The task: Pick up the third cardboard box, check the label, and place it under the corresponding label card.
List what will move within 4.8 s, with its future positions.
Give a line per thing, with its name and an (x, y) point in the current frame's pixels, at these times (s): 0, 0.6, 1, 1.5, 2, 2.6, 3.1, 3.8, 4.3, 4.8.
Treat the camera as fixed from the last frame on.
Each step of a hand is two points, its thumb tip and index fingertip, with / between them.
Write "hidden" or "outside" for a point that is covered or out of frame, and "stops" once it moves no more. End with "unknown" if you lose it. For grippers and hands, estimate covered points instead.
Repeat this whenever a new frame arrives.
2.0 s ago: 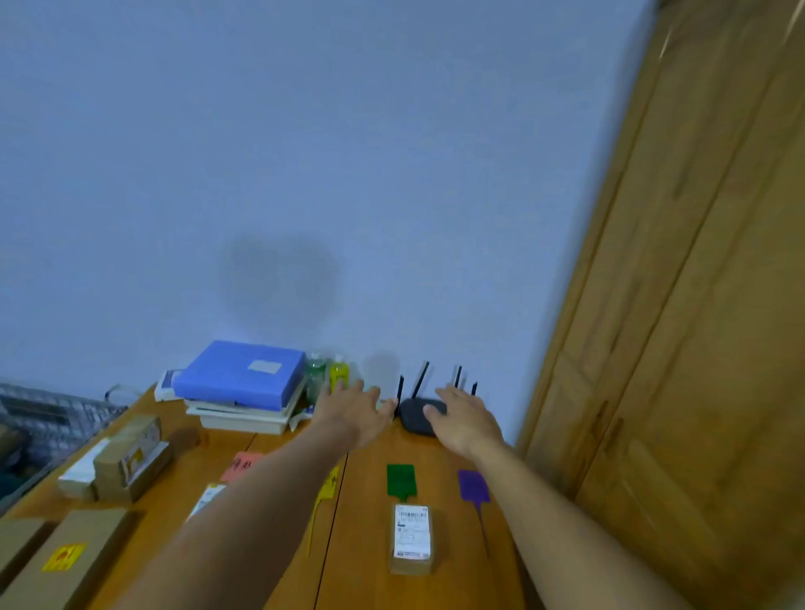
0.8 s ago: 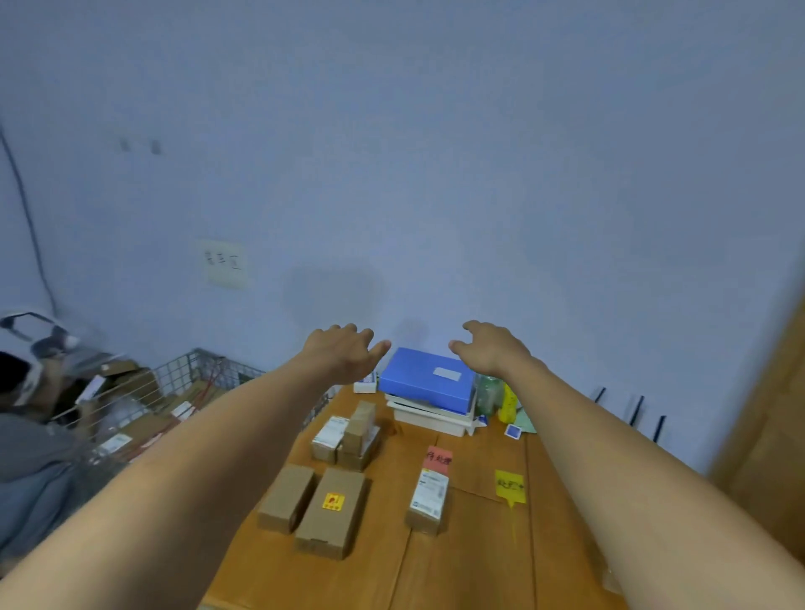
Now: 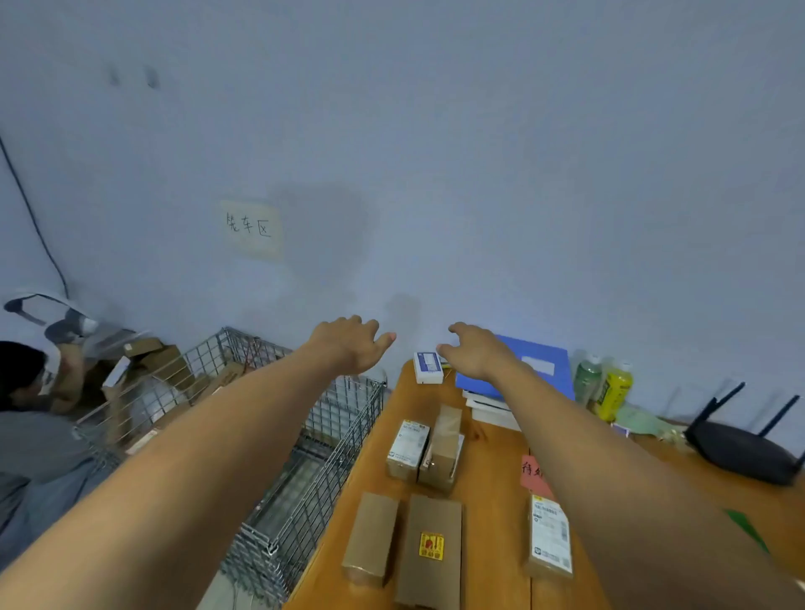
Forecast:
small cardboard box with white shipping label: (407, 449) (407, 449) (406, 441) (399, 444) (389, 370) (432, 323) (523, 376) (596, 518) outside outside
left hand: (392, 331)/(370, 327) (386, 376)/(373, 373) (383, 426)/(375, 437) (383, 448)/(389, 446) (368, 392)/(370, 379) (410, 353)/(407, 335) (498, 417)/(492, 392) (569, 556)/(570, 527) outside outside
right hand: (440, 342)/(452, 323) (397, 390)/(399, 398) (395, 433)/(412, 435) (394, 444)/(407, 438) (395, 387)/(401, 359) (457, 352)/(457, 311) (559, 428)/(560, 370) (644, 579)/(640, 529) outside outside

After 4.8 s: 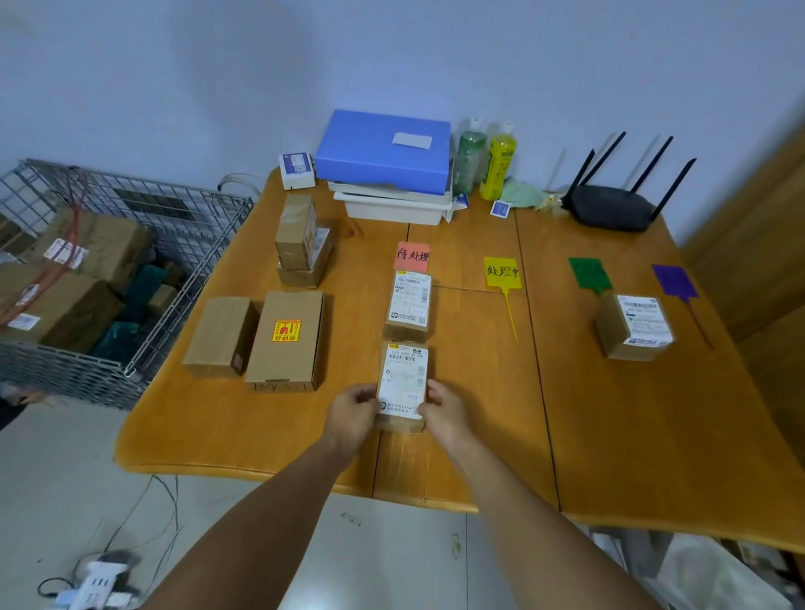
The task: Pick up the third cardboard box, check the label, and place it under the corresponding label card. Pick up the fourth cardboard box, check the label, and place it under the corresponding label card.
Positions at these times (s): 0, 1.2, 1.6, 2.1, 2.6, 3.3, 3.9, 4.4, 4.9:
cardboard box with white label and orange-yellow sticker: (296, 230) (296, 230) (296, 230) (296, 230) (296, 230) (294, 227) (213, 95) outside outside
left hand: (376, 402)/(379, 393) outside outside (74, 88)/(80, 105) (171, 150)/(172, 161) (161, 238)/(159, 241) (158, 94)/(183, 131) outside outside
right hand: (423, 407)/(428, 380) outside (242, 70)/(292, 43) (235, 136)/(269, 131) (245, 175)/(276, 170) (275, 244)/(307, 245) (203, 130)/(234, 109) outside outside

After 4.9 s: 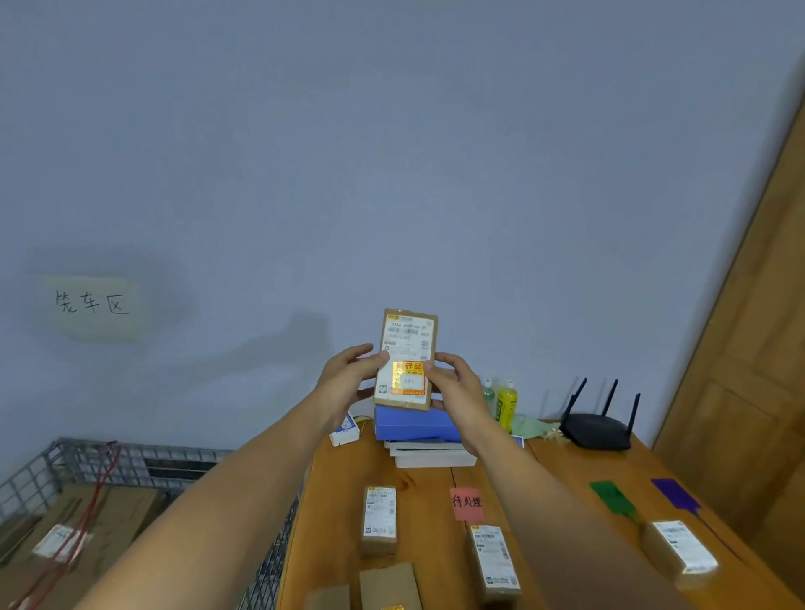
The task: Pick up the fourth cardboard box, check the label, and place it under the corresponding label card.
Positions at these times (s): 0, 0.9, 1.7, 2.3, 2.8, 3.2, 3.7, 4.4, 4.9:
cardboard box with white label and orange-yellow sticker: (406, 360) (501, 407) (700, 407) (695, 406) (668, 423) (630, 498) (596, 565) (599, 573) (598, 572)
left hand: (388, 355)/(379, 349) (484, 428)/(478, 414) (710, 429)/(690, 412) (707, 426)/(689, 408) (677, 459)/(664, 433) (643, 533)/(630, 505) (611, 598)/(603, 570) (604, 583)/(586, 565) (609, 436)/(568, 432)
right hand: (428, 364)/(430, 356) (550, 422)/(542, 402) (767, 421)/(748, 408) (759, 422)/(743, 406) (725, 439)/(711, 425) (677, 519)/(664, 498) (633, 586)/(620, 565) (632, 579)/(619, 560) (644, 440)/(635, 425)

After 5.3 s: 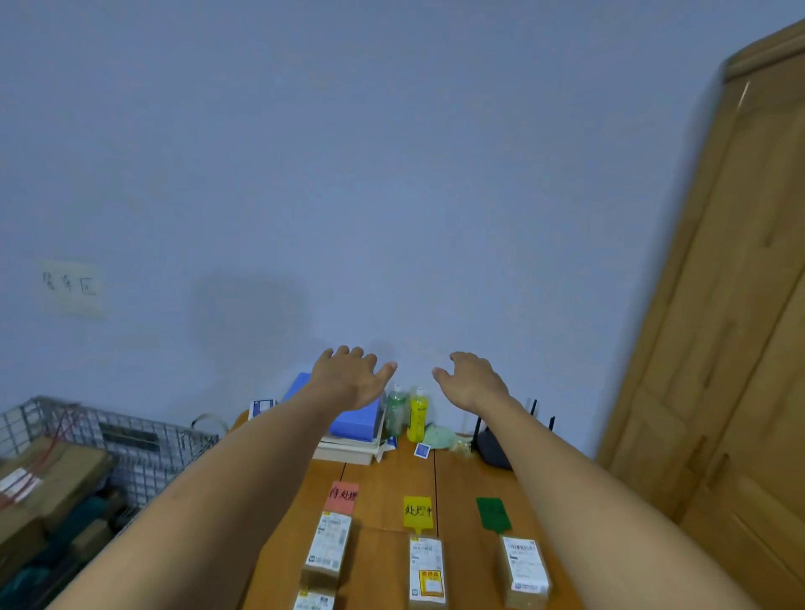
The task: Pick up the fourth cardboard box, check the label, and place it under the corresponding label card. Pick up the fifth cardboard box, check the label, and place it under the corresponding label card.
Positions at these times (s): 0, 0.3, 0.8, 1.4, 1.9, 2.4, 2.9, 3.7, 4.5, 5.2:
cardboard box with white label and red-outlined sticker: (152, 571) (152, 571) (152, 571) (152, 571) (152, 571) (143, 575) (147, 546) (172, 340) (236, 340) (312, 391)
left hand: (390, 364)/(369, 359) (377, 376)/(356, 371) (297, 365)/(286, 365) (224, 360)/(221, 358) (171, 446)/(169, 440) (139, 548)/(131, 550) (148, 543)/(130, 555) (151, 340)/(163, 350) (215, 351)/(230, 338) (292, 399)/(296, 381)
right hand: (436, 366)/(454, 351) (424, 375)/(443, 364) (344, 375)/(366, 365) (280, 363)/(307, 353) (190, 453)/(223, 447) (148, 562)/(148, 578) (144, 543)/(150, 555) (193, 345)/(207, 353) (246, 343)/(250, 339) (333, 401)/(337, 385)

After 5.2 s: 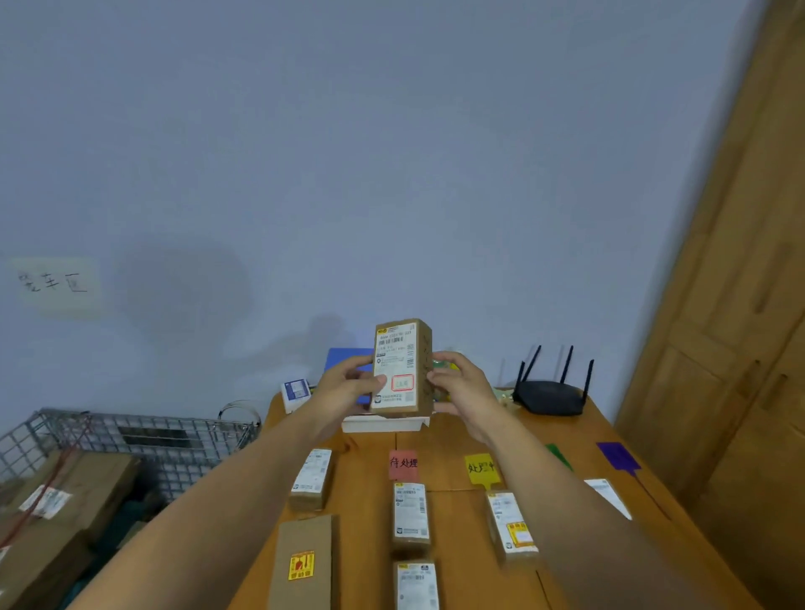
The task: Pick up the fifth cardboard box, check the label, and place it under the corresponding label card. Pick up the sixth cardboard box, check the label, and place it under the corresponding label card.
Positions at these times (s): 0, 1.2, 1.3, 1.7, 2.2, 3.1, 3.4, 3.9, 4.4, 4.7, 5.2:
cardboard box with white label and red-outlined sticker: (401, 367) (644, 391) (661, 403) (669, 505) (663, 581) (653, 599) (645, 581) stops
left hand: (386, 379)/(380, 359) (628, 404)/(604, 377) (647, 417)/(625, 393) (659, 510)/(643, 490) (657, 590)/(635, 570) (652, 605)/(636, 591) (642, 583)/(632, 579) (629, 408)/(589, 414) (508, 385)/(470, 386) (400, 406)/(370, 406) (248, 407)/(234, 417)
right hand: (431, 375)/(429, 358) (666, 401)/(649, 382) (682, 411)/(666, 394) (690, 514)/(676, 502) (690, 591)/(676, 576) (684, 607)/(670, 594) (691, 580)/(676, 572) (671, 409)/(658, 398) (576, 366)/(570, 347) (483, 388)/(485, 364) (339, 394)/(355, 375)

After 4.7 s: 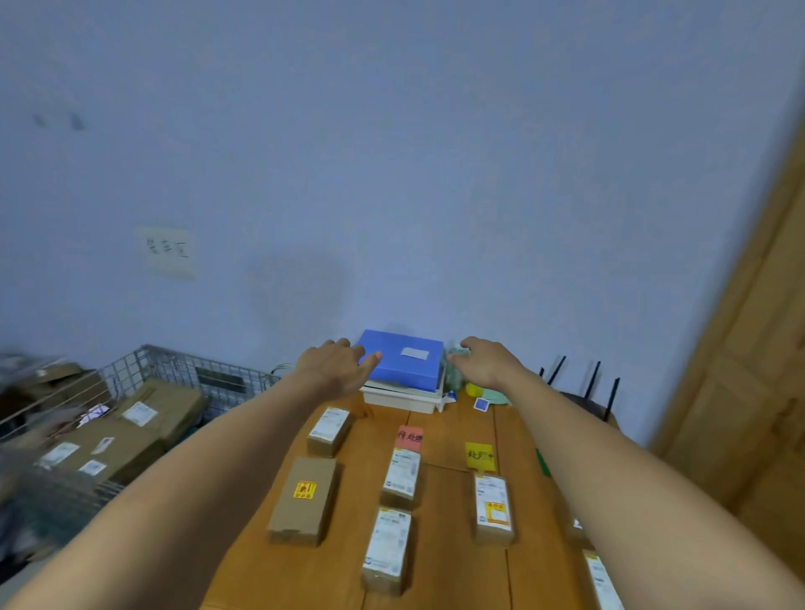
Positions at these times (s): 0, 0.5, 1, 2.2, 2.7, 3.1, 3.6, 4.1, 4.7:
small cardboard box with white shipping label: (328, 429) (328, 429) (328, 429) (332, 429) (337, 381) (348, 329) (376, 325) (436, 376) (516, 471)
left hand: (376, 352)/(360, 354) (276, 342)/(267, 352) (282, 365)/(276, 372) (312, 432)/(316, 435) (314, 393)/(316, 390) (321, 346)/(324, 340) (344, 345)/(349, 338) (406, 402)/(406, 392) (495, 502)/(496, 491)
right hand: (450, 353)/(463, 339) (346, 348)/(364, 338) (320, 372)/(339, 364) (323, 438)/(329, 440) (337, 392)/(338, 389) (352, 344)/(358, 344) (381, 349)/(386, 346) (447, 410)/(449, 404) (536, 507)/(536, 500)

